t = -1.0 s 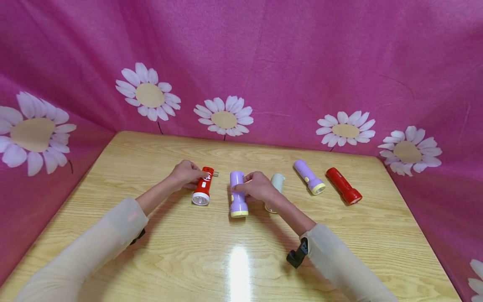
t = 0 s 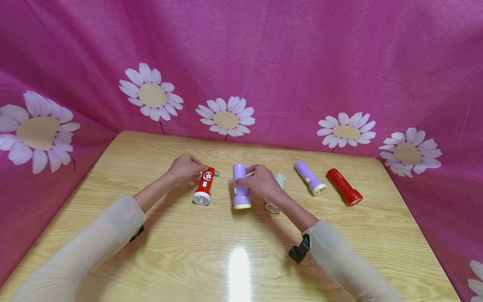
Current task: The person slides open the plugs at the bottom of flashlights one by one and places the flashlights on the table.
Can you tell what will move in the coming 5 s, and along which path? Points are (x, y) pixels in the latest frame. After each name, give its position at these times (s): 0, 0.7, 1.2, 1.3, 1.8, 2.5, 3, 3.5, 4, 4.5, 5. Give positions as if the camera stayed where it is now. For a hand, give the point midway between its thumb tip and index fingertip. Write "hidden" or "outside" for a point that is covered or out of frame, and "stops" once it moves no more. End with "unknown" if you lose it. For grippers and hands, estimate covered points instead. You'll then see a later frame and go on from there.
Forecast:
purple flashlight with yellow rim: (241, 186) (243, 180) (243, 179) (243, 179) (242, 177) (240, 177) (240, 177) stops
left hand: (209, 167) (220, 162) (227, 159) (228, 159) (236, 161) (241, 160) (241, 160) (242, 158) (242, 159) (240, 152) (240, 153)
right hand: (243, 177) (247, 171) (247, 169) (247, 170) (245, 167) stops

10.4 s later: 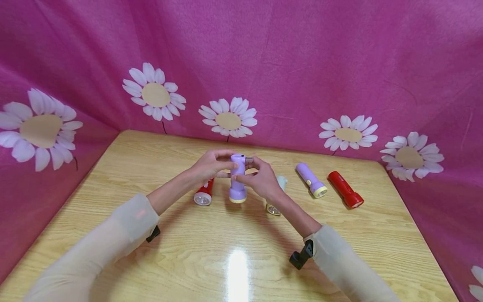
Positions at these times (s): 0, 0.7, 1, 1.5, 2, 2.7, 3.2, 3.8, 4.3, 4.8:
left hand: (242, 160) (242, 166) (242, 167) (242, 169) (242, 170) stops

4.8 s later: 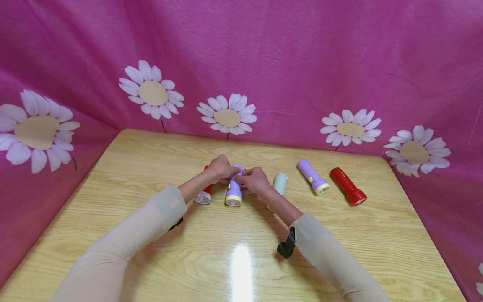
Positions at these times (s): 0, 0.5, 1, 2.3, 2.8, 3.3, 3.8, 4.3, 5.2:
right hand: (239, 177) (238, 177) (238, 177) (238, 178) (238, 178) (243, 173) (256, 162) (266, 162) (285, 168)

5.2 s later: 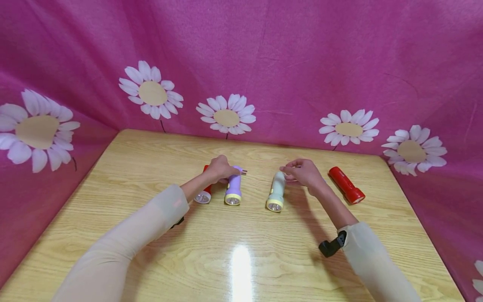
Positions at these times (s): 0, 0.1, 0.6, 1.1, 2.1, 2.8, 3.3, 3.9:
right hand: (284, 167) (285, 168) (287, 172) (286, 181) (279, 186) (279, 187) (281, 186) (285, 181)

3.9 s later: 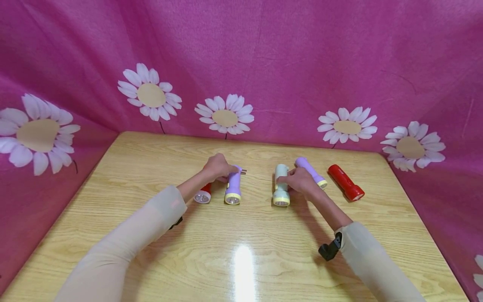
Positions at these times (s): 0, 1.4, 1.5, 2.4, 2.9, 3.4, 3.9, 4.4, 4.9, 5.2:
pale green flashlight with yellow rim: (281, 185) (283, 173) (282, 172) (278, 171) (271, 171) (268, 171) (268, 172) stops
left hand: (237, 171) (241, 151) (242, 151) (253, 150) (260, 152) (264, 154) (266, 155) stops
right hand: (284, 180) (283, 167) (283, 166) (279, 163) (273, 163) (269, 163) stops

